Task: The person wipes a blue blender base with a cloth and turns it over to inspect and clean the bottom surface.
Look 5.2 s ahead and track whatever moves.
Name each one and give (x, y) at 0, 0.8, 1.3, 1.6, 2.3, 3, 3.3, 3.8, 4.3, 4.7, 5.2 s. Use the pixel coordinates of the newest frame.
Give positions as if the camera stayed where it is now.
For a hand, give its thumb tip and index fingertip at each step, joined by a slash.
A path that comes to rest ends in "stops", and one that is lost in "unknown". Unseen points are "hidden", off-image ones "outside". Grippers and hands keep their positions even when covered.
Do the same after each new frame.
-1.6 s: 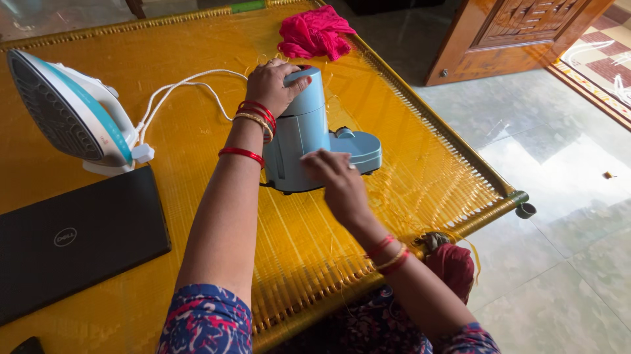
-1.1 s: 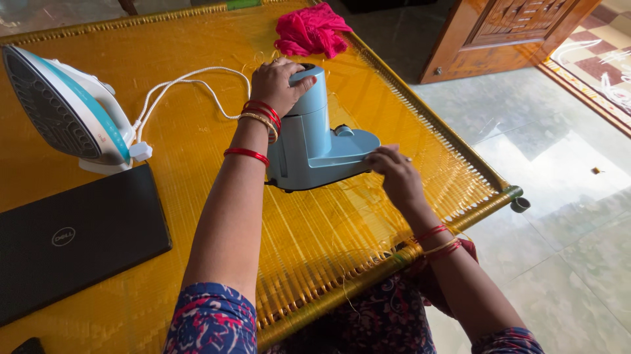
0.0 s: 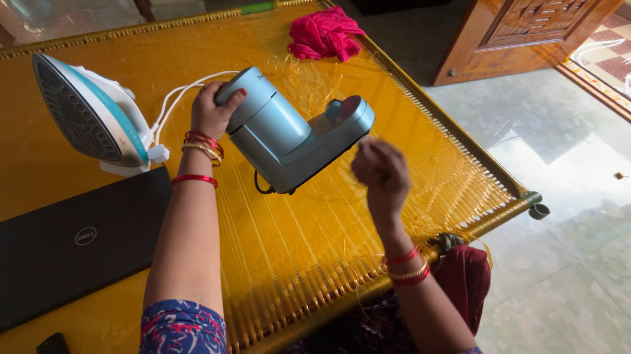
blue blender base: (291, 138) (266, 139) (247, 129) (240, 133) (241, 138) (236, 137) (230, 146) (237, 141) (242, 142) (237, 145) (244, 142)
small pale pink cloth: (363, 162) (319, 167) (266, 179) (261, 185) (271, 178) (269, 155) (236, 124) (286, 158) (280, 165) (248, 103) (302, 136)
left hand: (246, 93)/(232, 92) (195, 135)/(206, 131) (196, 130)/(211, 118) (207, 139)/(213, 120) (218, 140)/(224, 137) (220, 141)/(222, 131) (218, 142)/(221, 131) (219, 143)/(223, 137) (223, 143)/(227, 133) (221, 141)/(225, 132) (223, 142)/(228, 137)
right hand: (366, 159)/(371, 147) (332, 179)/(320, 163) (269, 203)/(248, 186) (263, 208)/(238, 194) (286, 202)/(261, 192) (276, 152)/(266, 143) (245, 147)/(218, 132) (290, 149)/(285, 143) (283, 171)/(277, 162) (259, 113)/(252, 86) (300, 132)/(296, 125)

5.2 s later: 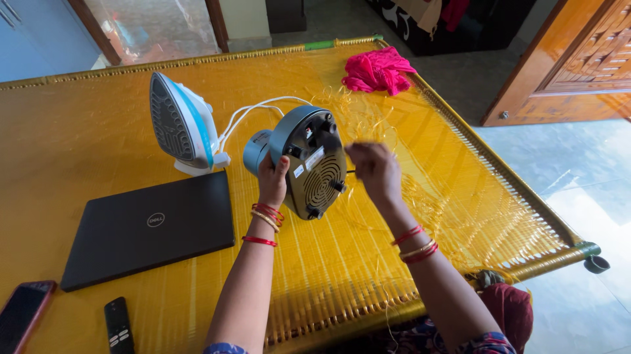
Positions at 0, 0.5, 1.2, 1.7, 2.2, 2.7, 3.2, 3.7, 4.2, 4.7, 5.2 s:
small pale pink cloth: (355, 157) (340, 141) (337, 153) (323, 168) (331, 196) (341, 172) (357, 199) (342, 205) (341, 205) (345, 170) (332, 208)
right hand: (353, 154)/(350, 148) (349, 141)/(346, 126) (338, 157)/(336, 147) (314, 192)/(312, 166) (337, 216)/(318, 211) (333, 185)/(338, 166) (360, 185)/(353, 192) (335, 212)/(341, 202) (339, 215)/(339, 213) (343, 179)/(348, 171) (330, 209)/(332, 204)

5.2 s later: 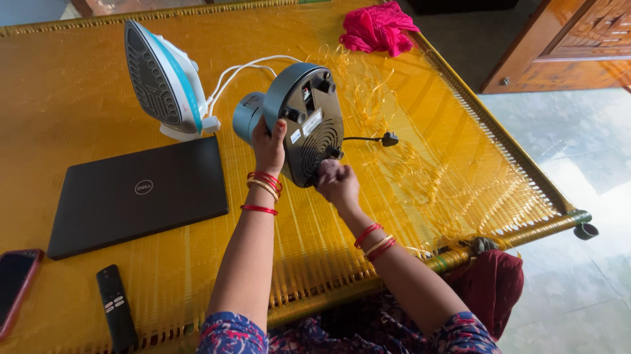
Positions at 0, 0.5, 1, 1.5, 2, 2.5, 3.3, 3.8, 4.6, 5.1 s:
small pale pink cloth: (328, 171) (325, 143) (309, 195) (324, 182) (313, 180) (312, 189) (312, 196) (319, 194) (315, 133) (336, 173)
left hand: (281, 120)/(282, 121) (280, 120)/(280, 114) (283, 119)/(284, 118) (283, 118)/(283, 116) (280, 119)/(281, 117) (281, 121)/(282, 121) (281, 121)/(282, 121) (279, 123)/(281, 119) (277, 122)/(278, 113) (291, 127)/(287, 115)
right hand: (326, 172)/(329, 167) (328, 157)/(327, 138) (316, 208)/(307, 204) (323, 188)/(325, 180) (325, 176)/(322, 173) (311, 197)/(309, 191) (314, 200)/(315, 183) (315, 192)/(314, 191) (314, 154)/(306, 133) (328, 181)/(328, 177)

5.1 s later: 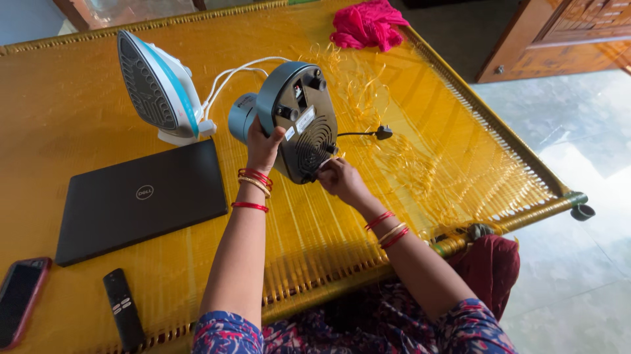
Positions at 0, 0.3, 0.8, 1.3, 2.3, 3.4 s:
blue blender base: (291, 118) (295, 119) (319, 123) (374, 143) (393, 140) (396, 153)
small pale pink cloth: (330, 168) (380, 176) (464, 159) (519, 169) (453, 175) (374, 83)
left hand: (283, 126)/(279, 114) (306, 131)/(297, 114) (358, 143)/(345, 112) (430, 186)/(433, 142) (410, 212)/(413, 187) (402, 169)/(356, 112)
right hand: (323, 177)/(322, 173) (382, 159)/(394, 168) (483, 145)/(474, 144) (537, 157)/(534, 151) (468, 166)/(467, 161) (389, 89)/(380, 87)

